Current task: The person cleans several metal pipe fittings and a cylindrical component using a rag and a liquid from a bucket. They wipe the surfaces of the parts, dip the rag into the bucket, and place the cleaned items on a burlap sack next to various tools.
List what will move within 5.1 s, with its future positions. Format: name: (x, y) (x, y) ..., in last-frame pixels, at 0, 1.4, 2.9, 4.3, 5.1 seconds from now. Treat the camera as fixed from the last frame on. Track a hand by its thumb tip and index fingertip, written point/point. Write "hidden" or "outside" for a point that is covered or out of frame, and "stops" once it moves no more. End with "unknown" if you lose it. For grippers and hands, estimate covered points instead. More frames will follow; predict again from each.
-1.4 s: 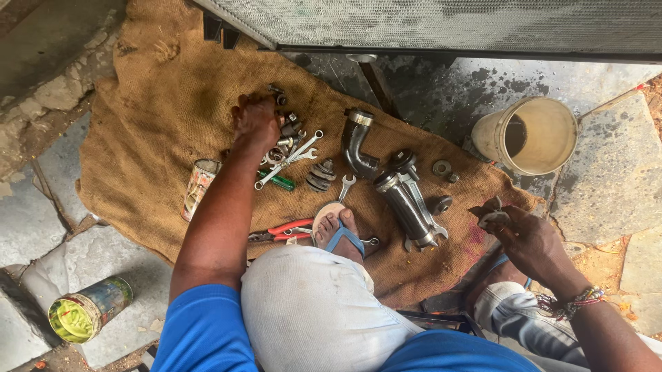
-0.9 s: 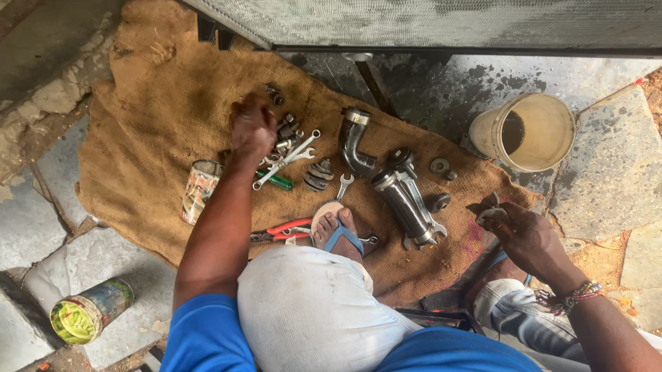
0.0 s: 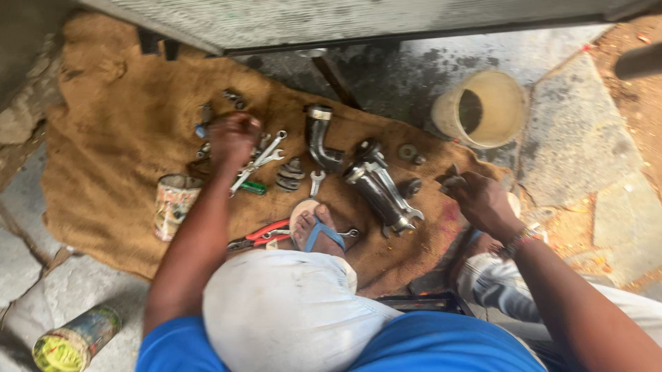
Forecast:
small dark rag: (450, 180) hidden (506, 54) (574, 70) (601, 99)
bunch of metal bolts and fittings: (244, 128) (439, 104) (474, 76) (501, 86) (526, 89)
left hand: (256, 122)/(256, 119) (433, 75)/(437, 80) (473, 54)/(480, 54) (531, 60)/(522, 52) (544, 70)/(537, 84)
right hand: (449, 188)/(448, 187) (436, 105)/(428, 96) (516, 34)/(505, 24) (604, 50)/(573, 52) (593, 101)/(585, 102)

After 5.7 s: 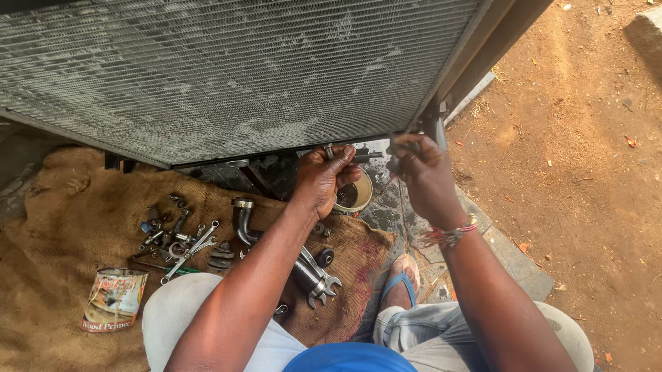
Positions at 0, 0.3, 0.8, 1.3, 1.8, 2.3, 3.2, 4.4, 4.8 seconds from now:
small dark rag: (399, 151) (383, 163) (384, 162) (391, 172) (398, 181) (366, 185) (391, 179) (377, 179) (379, 175)
bunch of metal bolts and fittings: (348, 156) (349, 163) (342, 157) (344, 173) (353, 181) (346, 178) (353, 182) (347, 178) (345, 177)
left hand: (349, 151)/(348, 152) (361, 156)/(359, 159) (354, 157)/(353, 154) (351, 175)/(349, 167) (357, 185)/(356, 179) (357, 170)/(357, 179) (362, 189)/(361, 179) (352, 177)/(348, 182) (357, 183)/(352, 177)
right hand: (394, 157)/(388, 147) (375, 170)/(371, 156) (380, 163)/(374, 156) (354, 248)/(354, 245) (405, 193)/(393, 178) (371, 193)/(366, 182) (396, 162)/(387, 164) (370, 183)/(364, 169) (371, 189)/(367, 171)

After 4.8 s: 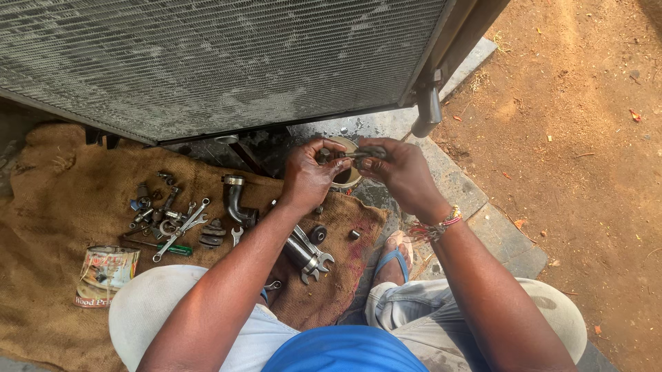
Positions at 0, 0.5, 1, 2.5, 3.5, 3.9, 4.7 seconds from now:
small dark rag: (371, 154) (373, 159) (367, 148) (362, 154) (391, 143) (408, 132) (365, 154)
bunch of metal bolts and fittings: (337, 156) (339, 159) (338, 150) (339, 141) (345, 155) (338, 145) (348, 157)
left hand: (349, 162)/(344, 156) (349, 151)/(346, 157) (345, 139)/(345, 151) (327, 129)/(343, 139) (325, 121)/(362, 141) (340, 133)/(343, 133) (352, 150)/(351, 147)
right hand: (363, 168)/(360, 150) (361, 167)/(358, 155) (362, 149)/(360, 143) (342, 165)/(344, 144) (370, 157)/(369, 140) (394, 138)/(394, 123) (367, 172)/(361, 147)

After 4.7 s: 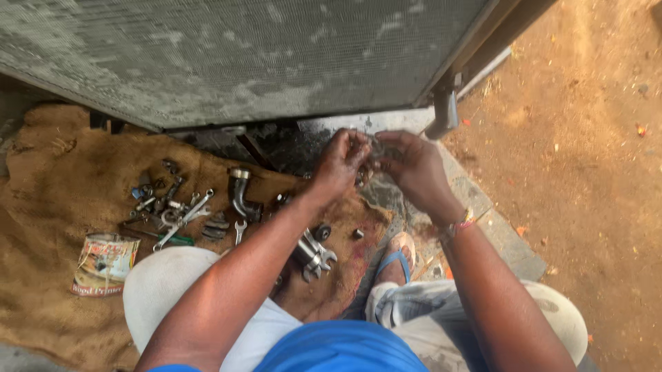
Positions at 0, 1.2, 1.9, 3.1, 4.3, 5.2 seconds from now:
small dark rag: (381, 151) (388, 155) (395, 143) (382, 159) hidden (392, 153)
bunch of metal bolts and fittings: (362, 153) (367, 155) (373, 153) (366, 166) (327, 171) (318, 161)
left hand: (367, 146)/(366, 144) (362, 163)/(373, 152) (371, 155)/(369, 152) (373, 151)/(370, 175) (320, 151)/(329, 150) (313, 138)/(318, 143)
right hand: (382, 169)/(378, 144) (391, 143)/(387, 149) (399, 145)/(394, 143) (377, 148)/(390, 158) (371, 179)/(369, 173) (395, 152)/(393, 146)

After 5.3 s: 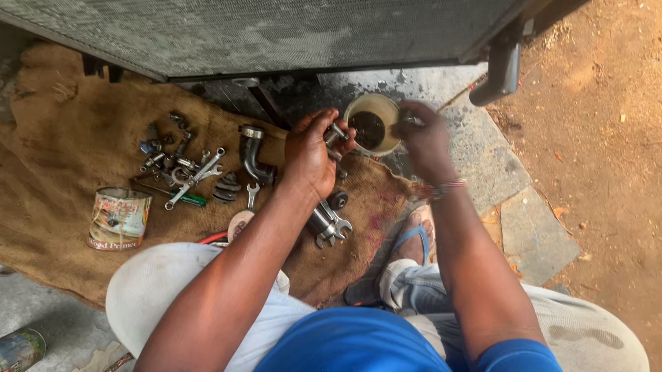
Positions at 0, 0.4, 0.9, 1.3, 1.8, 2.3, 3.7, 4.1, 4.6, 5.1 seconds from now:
small dark rag: (410, 120) (388, 119) (365, 117) (393, 103) hidden hidden (404, 121) (426, 139) (401, 162) (360, 156)
bunch of metal bolts and fittings: (334, 137) (318, 143) (322, 140) (328, 135) (332, 136) (331, 146) (332, 143) (340, 144) (324, 170) (325, 152)
left hand: (330, 113)/(335, 113) (312, 117)/(320, 117) (315, 115)/(321, 116) (324, 109)/(329, 111) (328, 116)/(331, 117) (330, 121)/(335, 123) (332, 117)/(336, 118) (341, 126)/(343, 121) (310, 146)/(319, 143) (313, 135)/(317, 133)
right hand: (396, 130)/(398, 115) (365, 137)/(364, 130) (372, 126)/(361, 117) (387, 109)/(383, 102) (384, 121)/(382, 113) (375, 149)/(375, 127) (402, 121)/(403, 107) (413, 147)/(418, 124) (390, 149)/(390, 134) (335, 171)/(344, 151)

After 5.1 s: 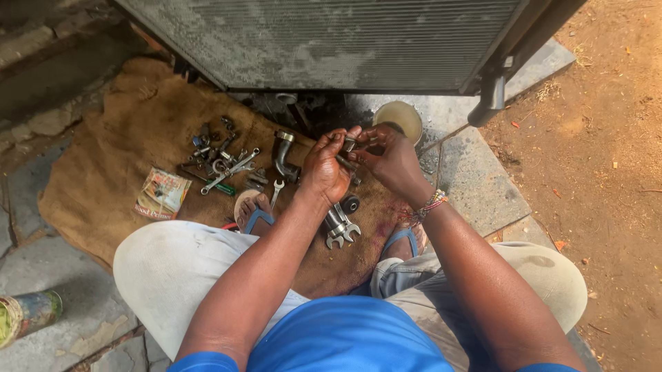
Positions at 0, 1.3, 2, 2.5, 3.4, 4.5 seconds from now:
small dark rag: (373, 149) (392, 136) (390, 125) (406, 96) (410, 97) (408, 109)
bunch of metal bolts and fittings: (345, 151) (323, 129) (312, 115) (318, 104) (327, 114) (336, 117)
left hand: (338, 136)/(342, 134) (321, 110)/(327, 108) (312, 97)/(318, 96) (320, 87)/(324, 85) (331, 99)/(338, 98) (344, 121)/(340, 109)
right hand: (353, 157)/(362, 145) (393, 140)/(390, 138) (385, 127)/(385, 121) (400, 96)/(398, 91) (404, 102)/(401, 88) (401, 104)/(401, 98)

